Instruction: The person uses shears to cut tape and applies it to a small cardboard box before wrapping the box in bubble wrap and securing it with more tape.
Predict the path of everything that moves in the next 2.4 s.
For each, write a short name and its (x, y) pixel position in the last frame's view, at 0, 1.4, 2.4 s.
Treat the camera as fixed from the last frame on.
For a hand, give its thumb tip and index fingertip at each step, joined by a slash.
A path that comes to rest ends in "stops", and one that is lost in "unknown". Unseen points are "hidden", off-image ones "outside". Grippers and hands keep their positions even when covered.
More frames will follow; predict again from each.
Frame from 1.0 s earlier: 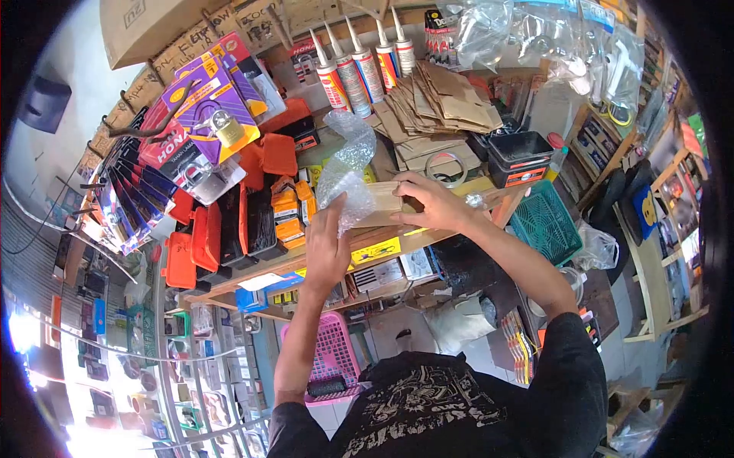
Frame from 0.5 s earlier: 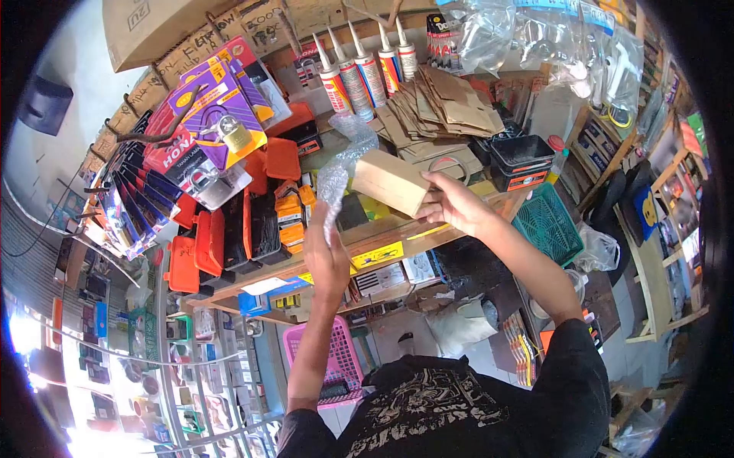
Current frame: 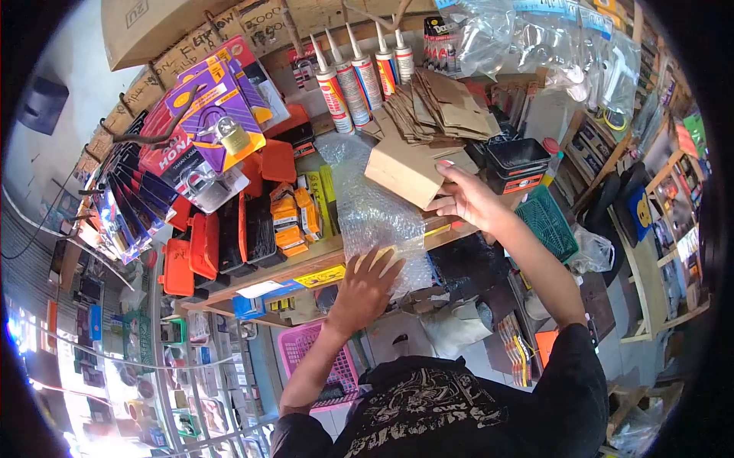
small brown cardboard box: (404, 174) (355, 166) (353, 200)
clear bubble wrap sheet: (376, 218) (360, 206) (358, 221)
left hand: (391, 289)/(403, 260) (376, 228)/(368, 207) (366, 276)/(363, 270)
right hand: (444, 165)/(431, 169) (384, 156)/(391, 163) (377, 191)/(383, 183)

